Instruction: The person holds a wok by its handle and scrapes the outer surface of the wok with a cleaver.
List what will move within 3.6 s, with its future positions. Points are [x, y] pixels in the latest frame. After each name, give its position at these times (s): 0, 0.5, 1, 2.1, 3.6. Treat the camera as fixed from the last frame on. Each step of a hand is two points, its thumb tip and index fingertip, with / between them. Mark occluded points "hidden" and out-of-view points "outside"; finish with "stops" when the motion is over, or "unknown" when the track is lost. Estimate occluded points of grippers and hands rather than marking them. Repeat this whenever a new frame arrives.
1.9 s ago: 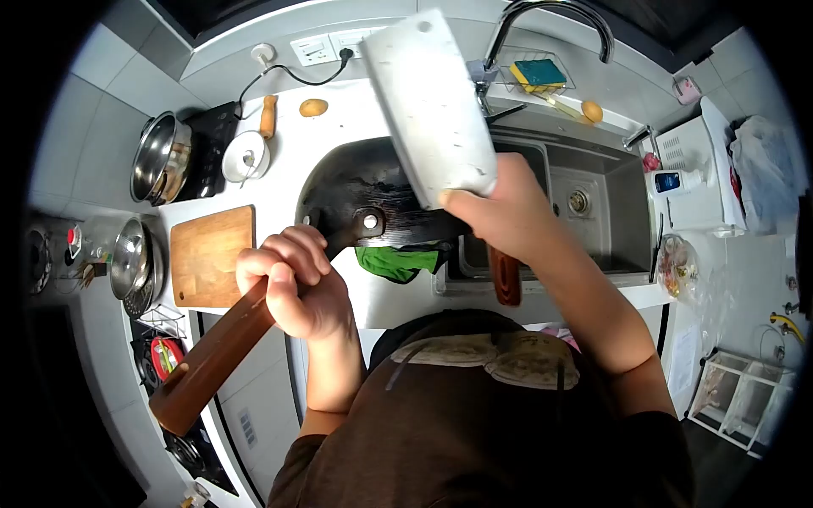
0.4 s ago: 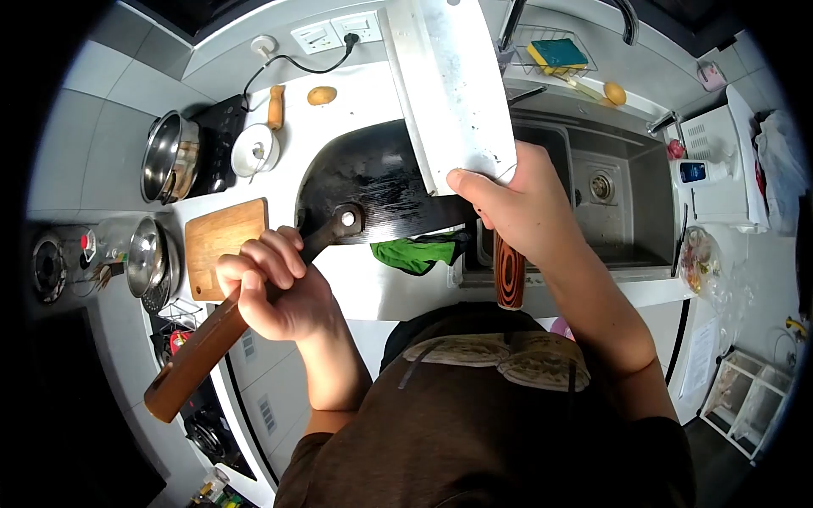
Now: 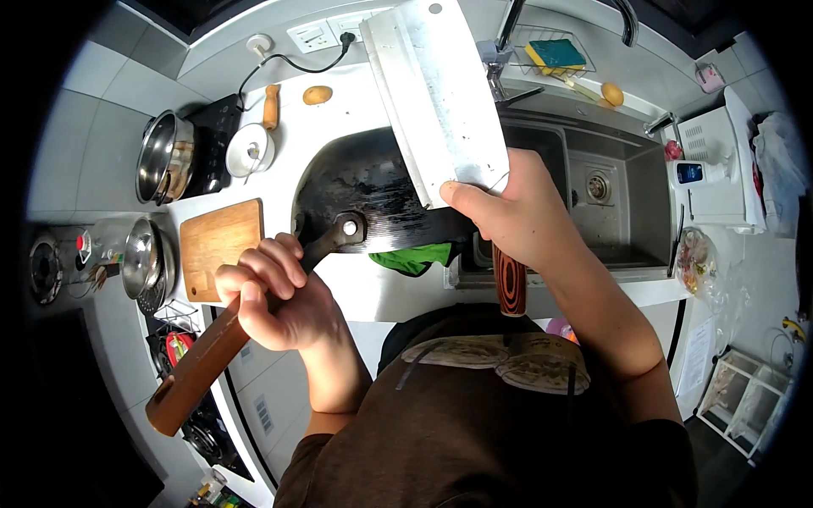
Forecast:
left hand: [244, 286]/[260, 295] [239, 282]/[253, 292] [239, 279]/[253, 287] [237, 278]/[251, 288] [230, 276]/[248, 283]
right hand: [452, 189]/[454, 188] [471, 190]/[470, 189] [458, 189]/[459, 186] [466, 194]/[456, 184] [458, 195]/[451, 185]

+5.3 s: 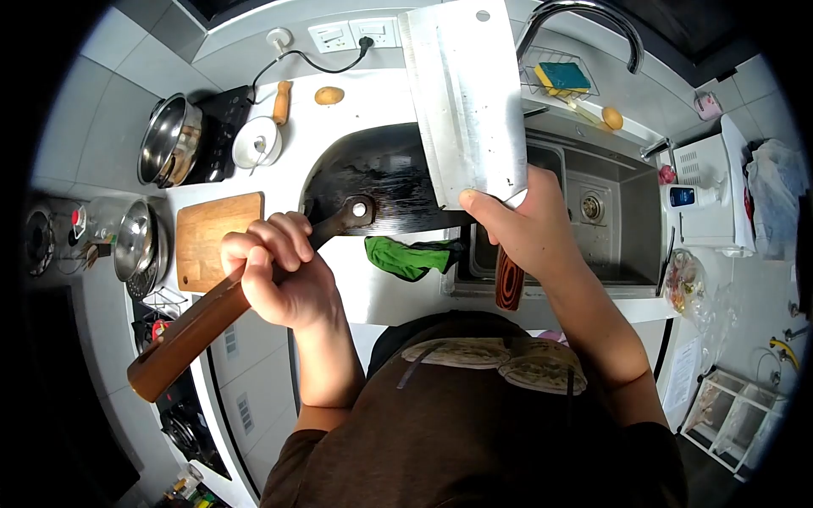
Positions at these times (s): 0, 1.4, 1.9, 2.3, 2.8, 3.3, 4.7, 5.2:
black wok with wooden handle: [381, 183] hidden [381, 189] [378, 190] [377, 189] [377, 193] hidden [371, 196]
steel cleaver with wooden handle: [467, 107] [459, 114] [461, 117] [461, 118] [446, 117] [445, 120] stops
right hand: [468, 194]/[472, 195] [465, 204]/[469, 200] [467, 205]/[473, 200] [468, 205]/[471, 200] [462, 208]/[460, 201] [461, 213]/[460, 205] [457, 208]/[458, 201] [452, 212]/[452, 204]

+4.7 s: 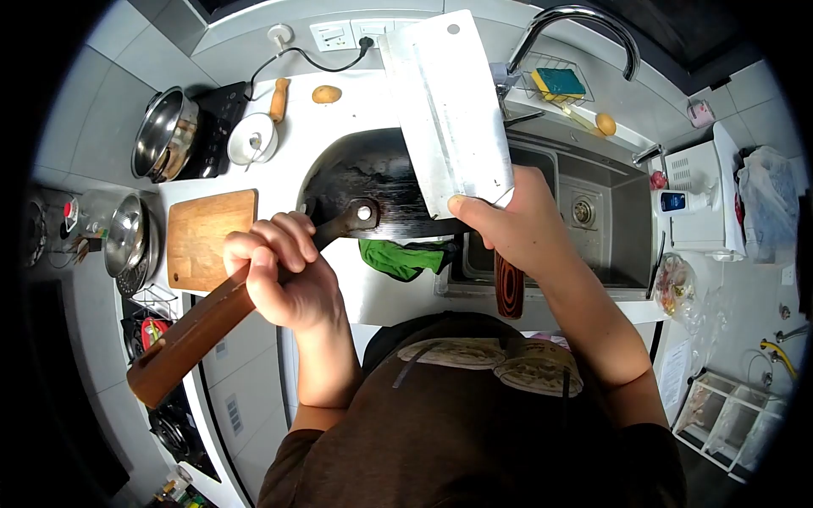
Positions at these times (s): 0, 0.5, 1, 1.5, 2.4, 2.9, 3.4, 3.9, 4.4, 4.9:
steel cleaver with wooden handle: [450, 117] [445, 118] [453, 122] [450, 118] [449, 123] [449, 125] [438, 124] [432, 119] [453, 116] [482, 117]
right hand: [459, 205]/[459, 199] [455, 208]/[454, 202] [463, 211]/[462, 202] [461, 206]/[460, 197] [463, 212]/[463, 204] [461, 210]/[462, 204] [453, 214]/[451, 204] [449, 212]/[446, 202] [461, 209]/[462, 203] [484, 204]/[482, 198]

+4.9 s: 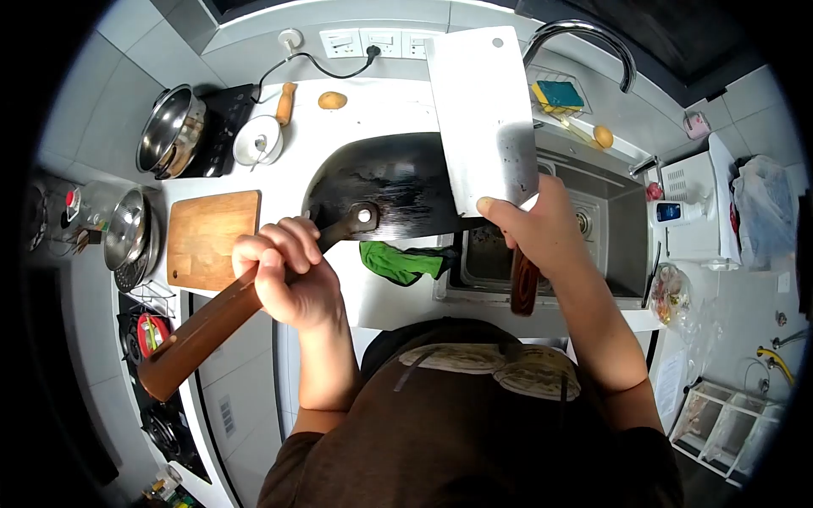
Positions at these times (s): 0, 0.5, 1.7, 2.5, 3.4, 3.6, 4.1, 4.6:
black wok with wooden handle: [390, 188] [384, 188] [387, 194] [383, 198] [426, 174] [453, 161] [488, 152] [483, 149]
steel cleaver with wooden handle: [485, 123] [454, 123] [458, 132] [451, 137] [563, 130] [562, 202] [516, 216] [494, 201]
left hand: [265, 253]/[279, 265] [266, 252]/[280, 264] [274, 260]/[287, 269] [279, 260]/[289, 269] [281, 227]/[295, 241] [289, 205]/[304, 218] [353, 162]/[357, 192] [375, 172]/[390, 197]
right hand: [485, 204]/[483, 200] [458, 203]/[458, 201] [462, 211]/[464, 208] [454, 220]/[460, 217] [563, 201]/[566, 201] [585, 244]/[589, 241] [543, 251]/[545, 239] [511, 233]/[511, 220]

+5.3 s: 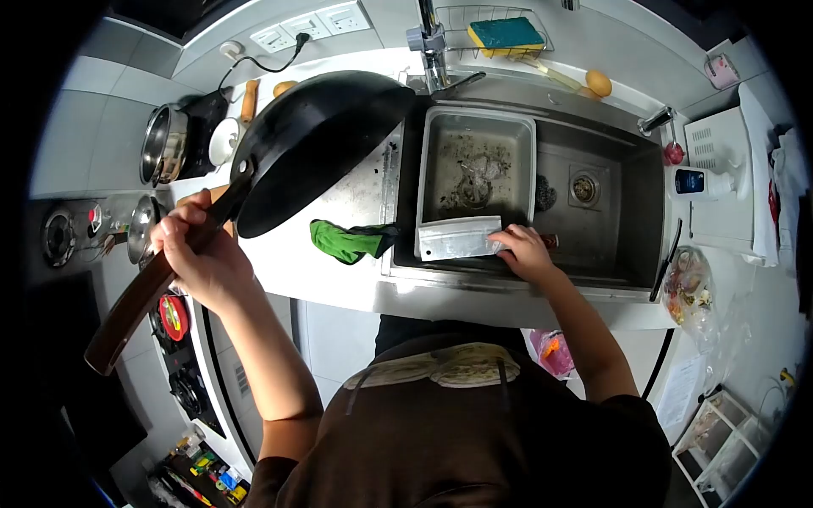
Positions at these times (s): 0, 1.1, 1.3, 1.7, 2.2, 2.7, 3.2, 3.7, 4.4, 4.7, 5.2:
black wok with wooden handle: [315, 142] [341, 91] [361, 86] [349, 97] [308, 144] [290, 184] [305, 191] [297, 197] [289, 198] [283, 199] [265, 201]
steel cleaver with wooden handle: [460, 237] [458, 238] [458, 238] [458, 238] [458, 238] [458, 238] [458, 238] [454, 239] [468, 214] [518, 131] [330, 101]
gray steel wool scrubber: [483, 170] [512, 141] [468, 118] [398, 138] [491, 142] [481, 152] [465, 175] [465, 175] [465, 175] [465, 175] hidden
left hand: [163, 228]/[183, 229] [230, 161]/[237, 194] [280, 127]/[276, 172] [282, 133]/[280, 184] [174, 240]/[192, 253] [171, 279]/[185, 284] [166, 280]/[179, 282] [167, 284]/[180, 284] [158, 279]/[172, 267] [149, 263]/[174, 264] [149, 250]/[173, 255]
right hand: [502, 251]/[495, 237] [526, 128]/[510, 119] [506, 99]/[468, 86] [433, 129]/[418, 128] [495, 148]/[485, 142] [488, 157]/[473, 145] [461, 171]/[456, 161] [490, 245]/[494, 239] [500, 243]/[504, 228] [509, 193]/[509, 200] [322, 197]/[321, 186]

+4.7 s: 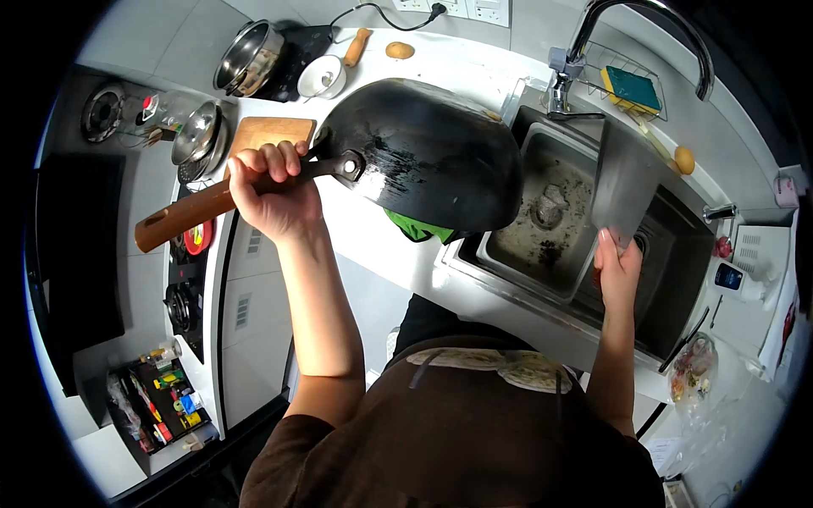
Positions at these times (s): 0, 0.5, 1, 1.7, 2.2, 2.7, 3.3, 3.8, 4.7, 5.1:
black wok with wooden handle: [419, 155] [403, 148] [397, 145] [398, 145] [393, 143] [393, 143] [393, 143] [395, 142] [402, 138] [405, 138]
steel cleaver with wooden handle: [625, 182] [499, 84] [479, 90] [466, 89] [470, 87] [470, 88] [471, 89] [475, 86] [479, 80] [492, 81]
left hand: [229, 161]/[261, 173] [239, 146]/[267, 162] [240, 142]/[267, 153] [243, 147]/[266, 158] [242, 140]/[264, 149] unknown
right hand: [602, 233]/[598, 239] [478, 172]/[474, 161] [468, 175]/[470, 174] [460, 171]/[464, 176] [463, 175]/[467, 178] [458, 172]/[460, 177] [464, 175]/[467, 183] [464, 176]/[467, 180] [467, 178]/[466, 173] [471, 171]/[469, 167]

